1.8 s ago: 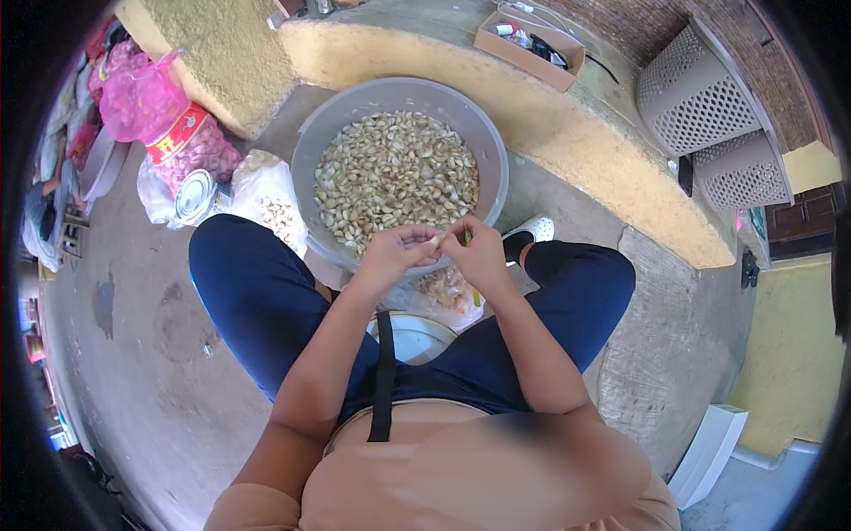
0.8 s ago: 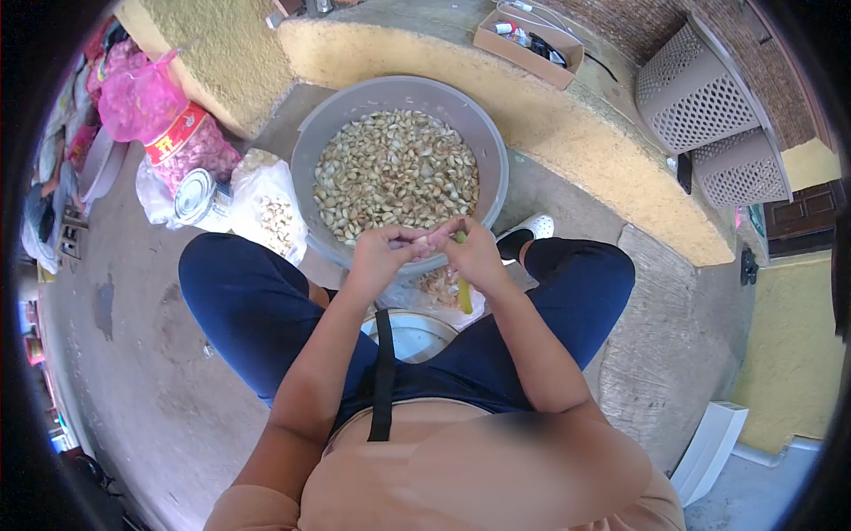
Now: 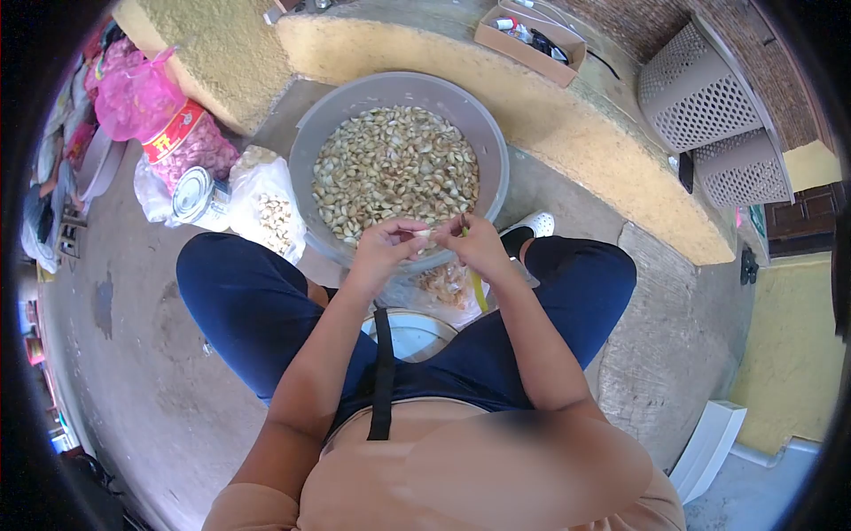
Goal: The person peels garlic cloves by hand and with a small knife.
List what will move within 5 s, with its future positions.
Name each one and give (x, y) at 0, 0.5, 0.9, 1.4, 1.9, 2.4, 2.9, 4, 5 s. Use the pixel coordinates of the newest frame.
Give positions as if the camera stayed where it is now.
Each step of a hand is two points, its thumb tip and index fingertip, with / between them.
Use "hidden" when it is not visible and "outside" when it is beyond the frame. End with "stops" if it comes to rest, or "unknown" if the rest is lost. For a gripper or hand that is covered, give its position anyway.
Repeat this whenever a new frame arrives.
yellow-green utility knife: (476, 279) (453, 248) (459, 249) hidden hidden hidden hidden (457, 276) (471, 271)
garlic clove: (423, 235) (415, 242) (416, 243) (415, 240) (422, 234) (421, 231) (421, 239) (418, 232) (449, 221)
left hand: (423, 242)/(423, 226) (424, 247)/(417, 230) (421, 245)/(412, 232) (421, 244)/(414, 233) (419, 232)/(419, 231) (417, 233)/(416, 232) (412, 236)/(411, 237) (410, 231)/(412, 224) (430, 263)/(429, 262)
right hand: (438, 239)/(447, 238) (453, 260)/(461, 256) (463, 262)/(465, 257) (442, 249)/(447, 245) (423, 236)/(430, 224) (423, 240)/(430, 230) (421, 246)/(430, 237) (422, 236)/(421, 233) (449, 219)/(448, 220)

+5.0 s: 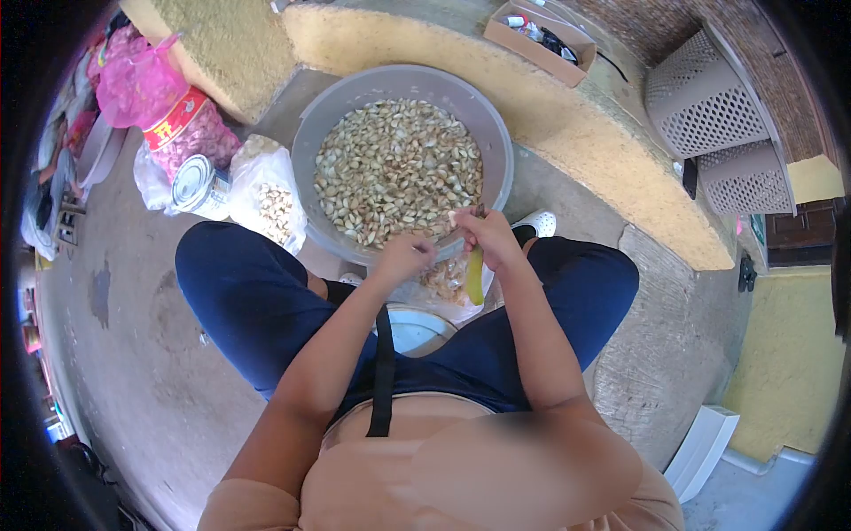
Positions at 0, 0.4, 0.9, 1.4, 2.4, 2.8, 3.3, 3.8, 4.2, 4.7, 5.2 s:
yellow-green utility knife: (475, 269) (491, 275) (385, 249) (406, 246) (392, 259) (377, 268) (385, 256) (378, 318) (406, 320) stops
garlic clove: (455, 218) (465, 219) (331, 207) hidden hidden hidden hidden hidden hidden hidden hidden
left hand: (434, 260)/(433, 258) (440, 282)/(448, 278) (448, 299)/(458, 288) (404, 304)/(399, 286) (383, 252)/(405, 289) (361, 255)/(400, 300) (376, 251)/(396, 290) (346, 203)/(337, 205) (350, 156)/(343, 151) (368, 148)/(362, 143) (366, 150)/(361, 144)
right hand: (455, 217)/(453, 216) (460, 220)/(463, 222) (337, 209)/(343, 207) (406, 172)/(396, 183) (394, 253)/(381, 251) (376, 260)/(358, 270) (385, 263)/(374, 252) (406, 328)/(403, 324) (421, 254)/(420, 246) (415, 233)/(418, 223) (413, 222)/(410, 221)

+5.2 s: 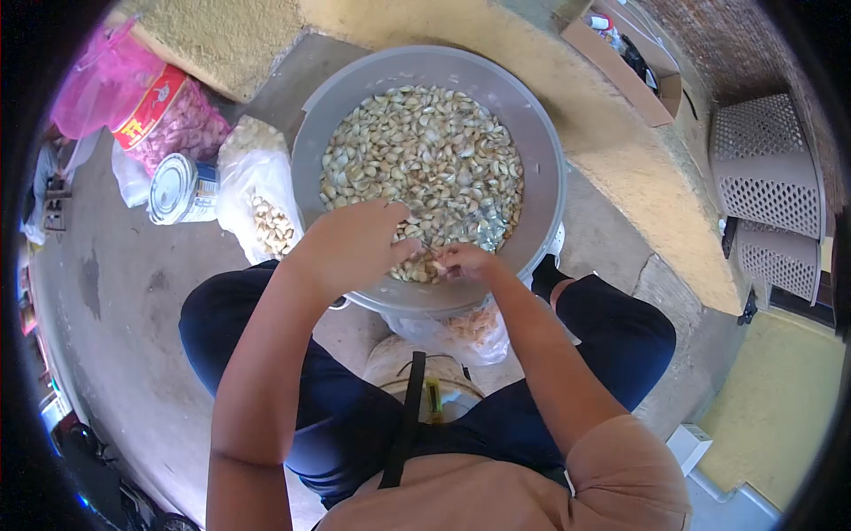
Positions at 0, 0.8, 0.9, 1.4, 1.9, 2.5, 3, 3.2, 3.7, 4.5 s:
handful of garlic cloves: (440, 264) (473, 258) (471, 261) (474, 249) (471, 259) (472, 272) (467, 269) (456, 258) (462, 252) (465, 254)
left hand: (409, 246)/(397, 220) (456, 197)/(503, 212) (460, 197)/(506, 208) (483, 206)/(503, 211) (489, 215)/(510, 230) (501, 223)/(507, 252) (503, 234)/(496, 255) (493, 218)/(491, 231) (495, 216)/(506, 224) (493, 224)/(503, 212)
right hand: (441, 263)/(437, 258) (474, 282)/(464, 228) (481, 287)/(470, 224) (514, 233)/(511, 209) (514, 242)/(505, 220) (520, 239)/(508, 232) (523, 253)/(516, 249) (500, 313)/(500, 306) (496, 322)/(493, 318) (508, 234)/(499, 239)

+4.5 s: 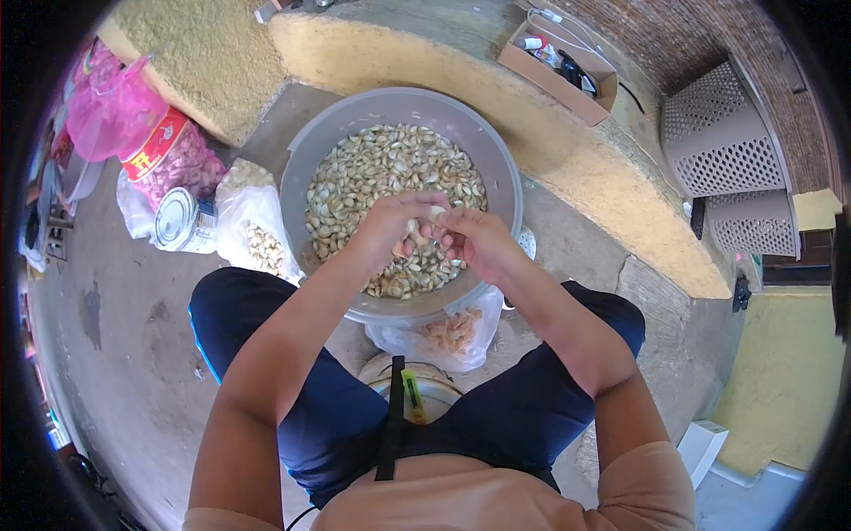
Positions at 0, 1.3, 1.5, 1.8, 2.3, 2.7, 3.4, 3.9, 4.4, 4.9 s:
handful of garlic cloves: (412, 236) (405, 220) (404, 222) hidden hidden hidden hidden (405, 221) (410, 238) (409, 230)
left hand: (429, 208)/(440, 201) (421, 221)/(415, 214) (423, 224)/(416, 216) (419, 215)/(416, 206) (422, 231)/(414, 228) (426, 220)/(413, 223) (425, 204)/(426, 210) (417, 182)/(423, 194) (423, 187)/(435, 202) (417, 181)/(433, 199)
right hand: (444, 215)/(438, 222) (448, 214)/(430, 211) (451, 215)/(430, 214) (448, 208)/(428, 208) (437, 222)/(431, 231) (432, 204)/(430, 226) (447, 178)/(443, 198) (429, 209)/(441, 195) (432, 192)/(446, 197) (448, 171)/(444, 198)

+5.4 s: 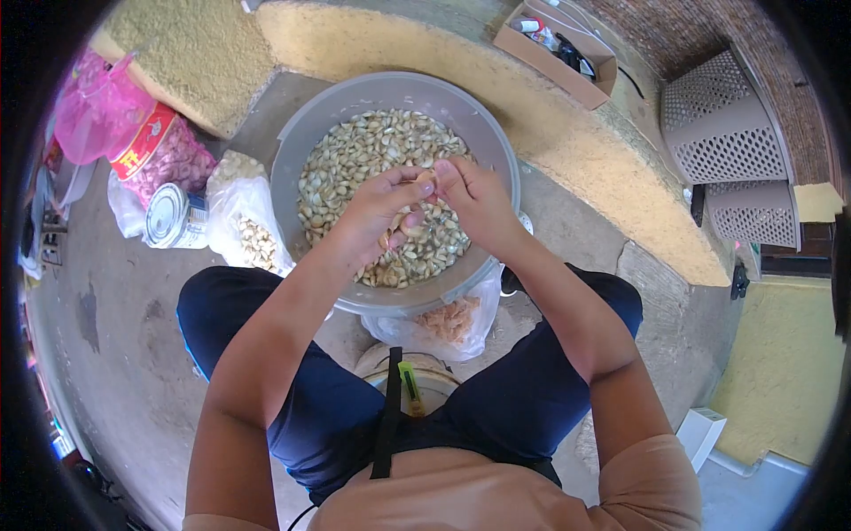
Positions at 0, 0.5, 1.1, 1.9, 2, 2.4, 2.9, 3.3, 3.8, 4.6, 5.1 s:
left hand: (425, 177)/(432, 184) (410, 179)/(431, 172) (420, 180)/(429, 179) (432, 189)/(432, 187) (433, 191)/(432, 188) (434, 186)/(434, 190) (438, 190)/(435, 190) (440, 202)/(438, 202) (431, 192)/(434, 201) (428, 204)/(429, 211) (426, 203)/(428, 218)
right hand: (441, 163)/(441, 181) (463, 153)/(461, 174) (438, 192)/(434, 174) (445, 176)/(438, 181) (449, 174)/(436, 184) (448, 176)/(444, 180) (455, 176)/(446, 181) (454, 177)/(447, 181) (448, 183)/(451, 178) (453, 181)/(447, 176) (445, 205)/(443, 201)

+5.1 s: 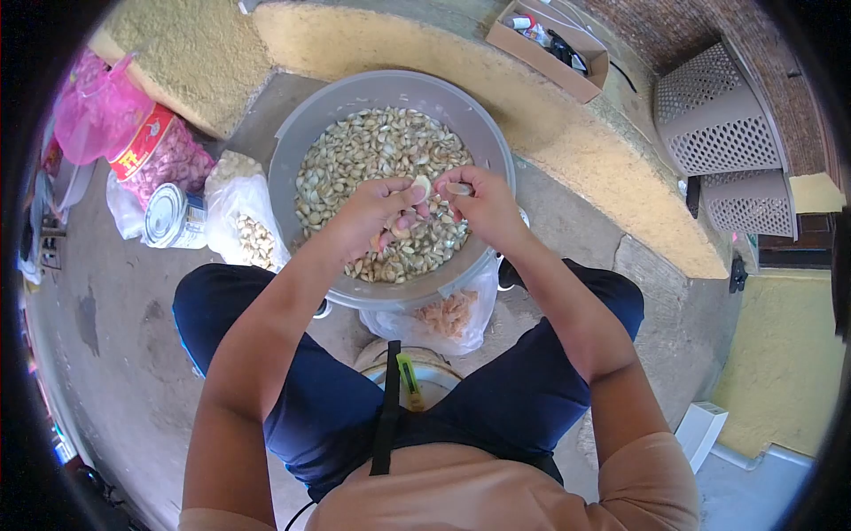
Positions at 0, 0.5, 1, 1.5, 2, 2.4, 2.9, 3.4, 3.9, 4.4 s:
handful of garlic cloves: (395, 223) (379, 212) (398, 221) (398, 219) (369, 201) (381, 211) (392, 215) (401, 224) (386, 293) (376, 269)
left hand: (421, 191)/(423, 206) (397, 169)/(412, 172) (417, 220)/(416, 205) (408, 229)/(420, 217) (376, 167)/(405, 175) (386, 163)/(413, 177) (411, 194)/(417, 199) (411, 208)/(418, 214) (393, 276)/(405, 281) (390, 237)/(401, 251)
right hand: (440, 192)/(438, 189) (457, 301)/(443, 300) (429, 220)/(415, 229) (399, 241)/(395, 241) (359, 201)/(357, 197) (416, 194)/(421, 178) (423, 197)/(424, 187) (417, 209)/(425, 222) (400, 273)/(416, 279) (404, 232)/(420, 257)

